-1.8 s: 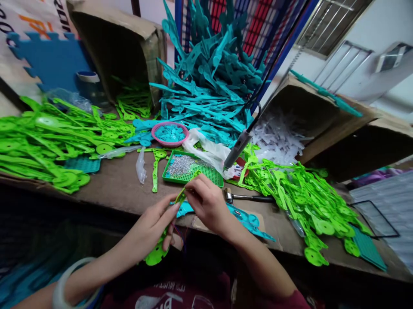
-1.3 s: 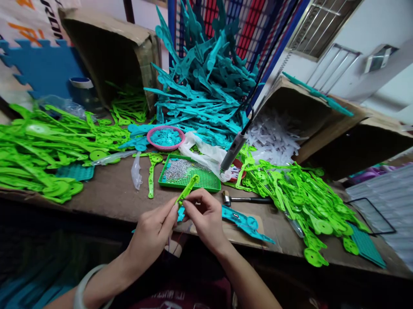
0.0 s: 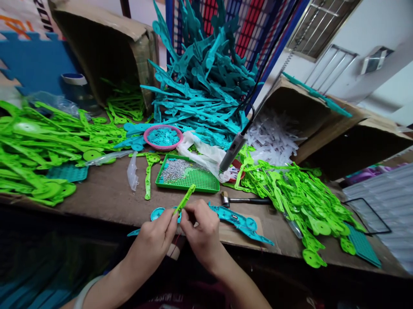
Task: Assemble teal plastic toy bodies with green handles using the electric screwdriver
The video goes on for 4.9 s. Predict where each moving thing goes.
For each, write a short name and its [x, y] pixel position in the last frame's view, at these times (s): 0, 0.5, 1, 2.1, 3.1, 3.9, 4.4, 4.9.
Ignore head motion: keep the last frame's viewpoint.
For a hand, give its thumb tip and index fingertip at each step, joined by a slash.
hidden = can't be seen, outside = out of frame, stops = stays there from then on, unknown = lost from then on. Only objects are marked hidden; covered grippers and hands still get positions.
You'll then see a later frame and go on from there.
green plastic handle piece: [183, 203] [183, 204] [184, 207] [183, 209] [189, 213] hidden hidden [87, 205]
teal plastic toy body: [219, 213] [219, 213] [219, 213] [219, 213] [219, 213] hidden hidden [206, 210]
left hand: [178, 216]/[181, 219] [178, 217]/[180, 223] [180, 224]/[184, 220] [180, 224]/[183, 220] [185, 228]/[192, 219] unknown
right hand: [184, 210]/[180, 215] [183, 214]/[179, 215] [186, 215]/[183, 219] [186, 213]/[186, 217] [190, 221]/[189, 223] unknown

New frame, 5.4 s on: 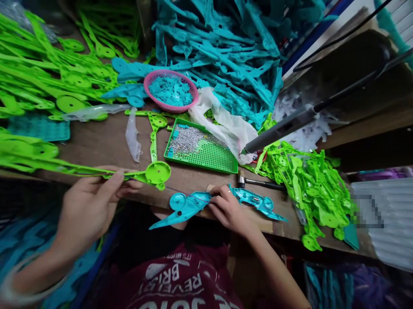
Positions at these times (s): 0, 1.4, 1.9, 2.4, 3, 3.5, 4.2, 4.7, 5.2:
green plastic handle piece: [87, 171] [153, 184] [157, 184] [157, 182] [157, 179] [156, 186] [153, 181] stops
teal plastic toy body: [223, 195] [227, 197] [228, 204] [228, 204] [228, 204] [228, 204] [228, 204] [232, 203] [232, 201]
left hand: [129, 174]/[128, 176] [167, 185]/[159, 194] [170, 188]/[155, 181] unknown
right hand: [209, 206]/[207, 202] [195, 208]/[189, 202] [221, 169]/[219, 170] [262, 188]/[262, 189] [168, 224]/[164, 213] [150, 161]/[155, 161] [166, 229]/[165, 215] [170, 213]/[165, 206] [180, 202]/[177, 201]

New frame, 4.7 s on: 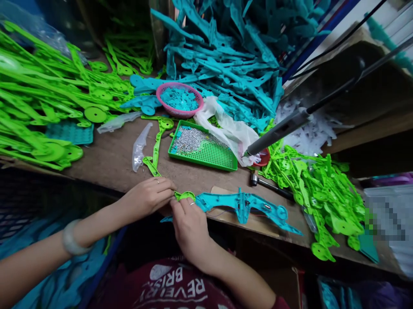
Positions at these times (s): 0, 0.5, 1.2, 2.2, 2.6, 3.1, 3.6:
right hand: [176, 211]/[171, 204] [186, 201]/[183, 201] [185, 200]/[186, 203] [198, 207]/[191, 203] [201, 202]/[194, 197] [200, 206]/[193, 199] [201, 208]/[194, 198]

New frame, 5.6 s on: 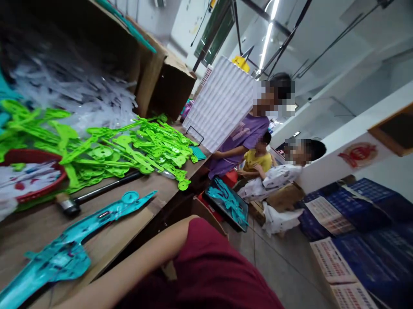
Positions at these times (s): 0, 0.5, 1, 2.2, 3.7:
teal plastic toy body: hidden hidden [29, 266] outside outside

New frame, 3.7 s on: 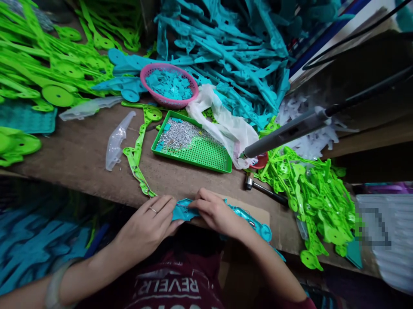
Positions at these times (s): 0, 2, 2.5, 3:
green plastic handle piece: [143, 184] hidden hidden [157, 188]
teal plastic toy body: [216, 209] hidden hidden [227, 231]

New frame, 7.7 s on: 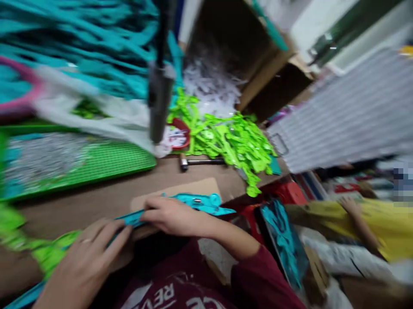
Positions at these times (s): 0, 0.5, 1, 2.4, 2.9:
teal plastic toy body: [145, 215] [135, 211] [133, 212] hidden hidden
clear curved plastic cover: hidden hidden hidden [207, 111] [255, 127]
right hand: [146, 221]/[140, 223] [133, 206]/[136, 208] [136, 211]/[137, 213] [214, 105]/[217, 106] [286, 135]/[276, 143]

